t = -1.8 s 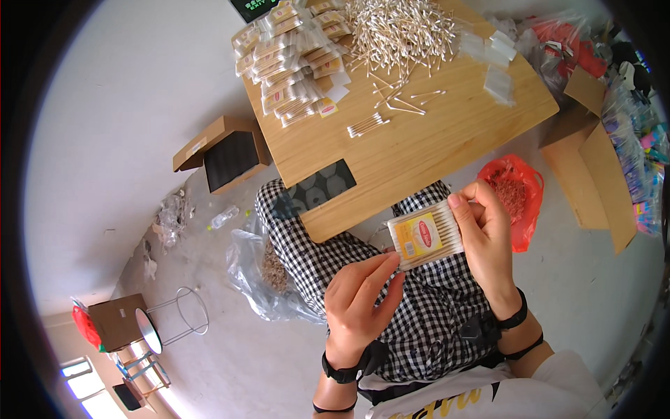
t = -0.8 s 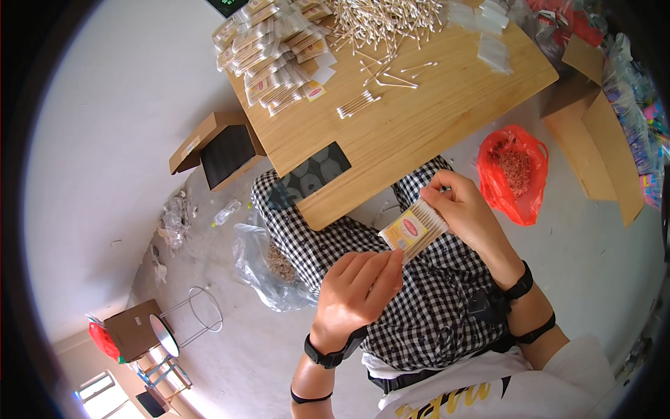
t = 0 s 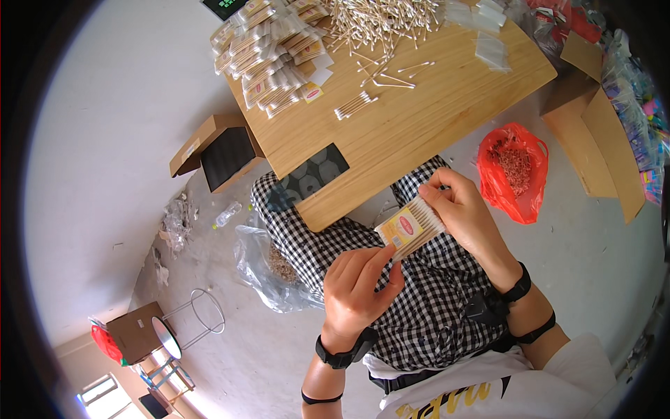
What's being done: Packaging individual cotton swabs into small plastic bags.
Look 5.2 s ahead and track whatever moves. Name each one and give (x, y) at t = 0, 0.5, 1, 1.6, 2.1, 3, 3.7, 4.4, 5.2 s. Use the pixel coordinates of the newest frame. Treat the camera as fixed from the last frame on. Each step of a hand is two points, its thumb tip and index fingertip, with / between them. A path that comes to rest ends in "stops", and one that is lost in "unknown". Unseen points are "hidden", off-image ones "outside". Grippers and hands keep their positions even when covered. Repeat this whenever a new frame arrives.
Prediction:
clear bag of cotton swabs with yellow label: (410, 227) (408, 225) (405, 241) (424, 255) (427, 271) (421, 275) (390, 270) (405, 269) (406, 271)
left hand: (390, 265)/(391, 250) (388, 260)/(385, 248) (396, 262)/(389, 233) (428, 275)/(418, 250) (418, 288)/(399, 266) (405, 299)/(386, 296) (381, 283)/(359, 253) (372, 284)/(371, 278) (366, 282)/(358, 281)
right hand: (420, 189)/(425, 200) (419, 189)/(425, 198) (417, 192)/(418, 208) (463, 216)/(455, 219) (468, 267)/(466, 243) (457, 304)/(444, 241) (398, 284)/(388, 264) (420, 275)/(405, 257) (420, 277)/(435, 233)

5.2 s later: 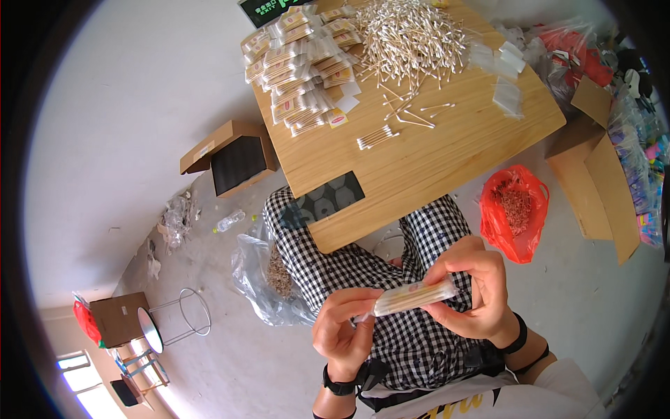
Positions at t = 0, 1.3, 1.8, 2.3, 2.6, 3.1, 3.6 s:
clear bag of cotton swabs with yellow label: (415, 297) (390, 204) (391, 197) (391, 194) (388, 196) (394, 198) (395, 201)
left hand: (374, 304)/(369, 303) (383, 206)/(380, 198) (387, 199)/(386, 192) (389, 198)/(386, 190) (383, 202)/(381, 190) (385, 205)/(385, 196) (388, 208)/(384, 200)
right hand: (426, 304)/(447, 267) (404, 199)/(398, 195) (404, 191)/(402, 187) (405, 188)/(398, 181) (404, 185)/(398, 184) (410, 188)/(404, 187) (406, 197)/(400, 193)

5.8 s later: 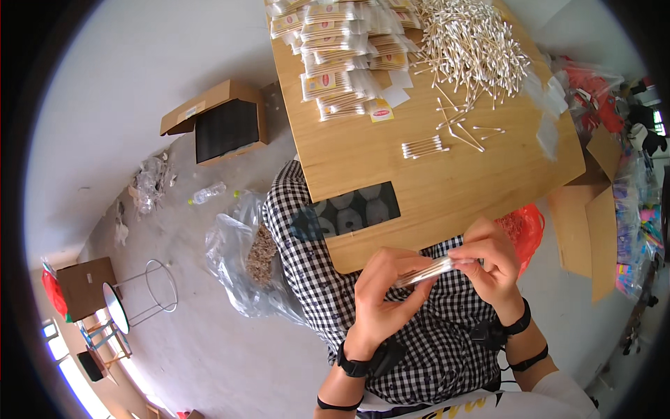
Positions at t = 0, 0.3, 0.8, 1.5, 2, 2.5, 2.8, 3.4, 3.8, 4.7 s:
clear bag of cotton swabs with yellow label: (425, 271) (443, 299) (446, 309) (427, 288) (442, 304) (438, 315) (437, 318) (423, 275) (439, 286) (477, 316)
left hand: (430, 278)/(425, 263) (444, 308)/(440, 292) (450, 333)/(440, 305) (406, 295)/(395, 274) (413, 310)/(407, 299) (412, 341)/(407, 331) (408, 333)/(403, 329) (424, 307)/(428, 305) (417, 308)/(393, 299) (453, 344)/(453, 319)
right hand: (451, 266)/(453, 256) (467, 288)/(474, 276) (470, 294)/(474, 299) (439, 312)/(445, 265) (439, 312)/(455, 289) (446, 319)/(468, 292) (445, 325)/(466, 295) (431, 317)/(440, 295) (473, 292)/(475, 286) (500, 267)/(488, 279)

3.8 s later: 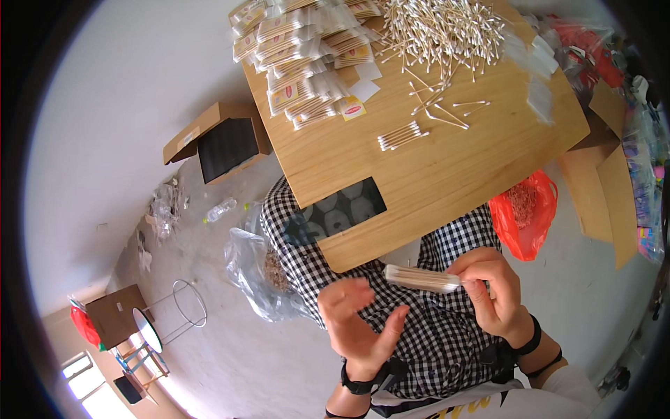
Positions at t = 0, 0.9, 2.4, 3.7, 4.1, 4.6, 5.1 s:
clear bag of cotton swabs with yellow label: (423, 279) (469, 306) (465, 318) (468, 325) (470, 327) (472, 327) (466, 332)
left hand: (405, 301)/(375, 295) (444, 337)/(440, 312) (433, 331)/(426, 323) (437, 342)/(431, 334) (439, 342)/(433, 334) (435, 352)/(431, 342) (441, 354)/(440, 340)
right hand: (461, 281)/(462, 275) (492, 251)/(483, 265) (486, 268)/(482, 280) (498, 288)/(494, 288) (503, 301)/(501, 293) (499, 352)/(506, 321) (473, 370)/(491, 340)

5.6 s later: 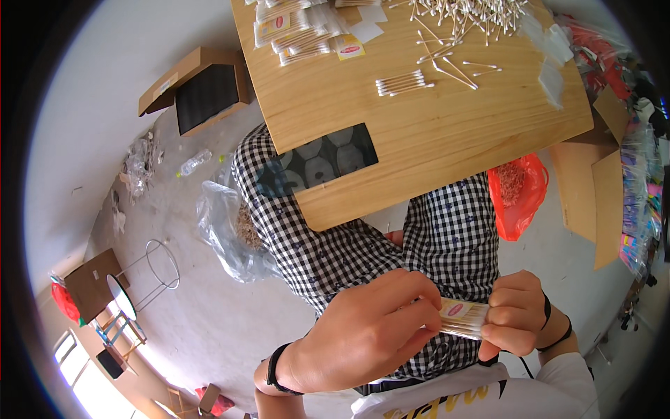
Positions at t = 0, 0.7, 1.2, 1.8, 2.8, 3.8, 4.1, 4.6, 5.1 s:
clear bag of cotton swabs with yellow label: (461, 318) (456, 324) (463, 328) (464, 309) (461, 291) (464, 281) (461, 278) (459, 273) (461, 281)
left hand: (429, 332)/(433, 323) (419, 340)/(430, 332) (422, 338)/(423, 328) (429, 335)/(421, 309) (426, 312)/(415, 291) (433, 293)/(421, 286) (428, 288)/(417, 281) (421, 279)/(416, 271) (423, 289)/(413, 285)
right hand: (463, 358)/(485, 332) (459, 360)/(480, 339) (475, 379)/(495, 354) (504, 293)/(502, 278) (501, 267)/(503, 261) (499, 276)/(509, 259) (496, 275)/(507, 258) (490, 273)/(502, 258) (505, 264)/(506, 256)

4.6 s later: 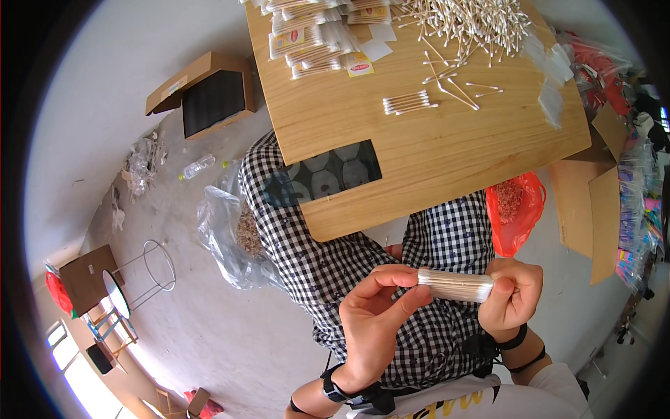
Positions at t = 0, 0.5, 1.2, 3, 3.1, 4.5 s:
clear bag of cotton swabs with yellow label: (455, 285) (457, 292) (456, 320) (421, 215) (421, 209) (413, 194)
left hand: (419, 290)/(415, 282) (420, 299)/(411, 295) (413, 307)/(409, 310) (407, 232)/(404, 202) (403, 226)/(402, 196) (394, 214)/(388, 189)
right hand: (485, 285)/(497, 271) (500, 276)/(501, 270) (463, 372)/(488, 343) (451, 221)/(448, 211) (448, 215)/(446, 208) (427, 195)/(421, 181)

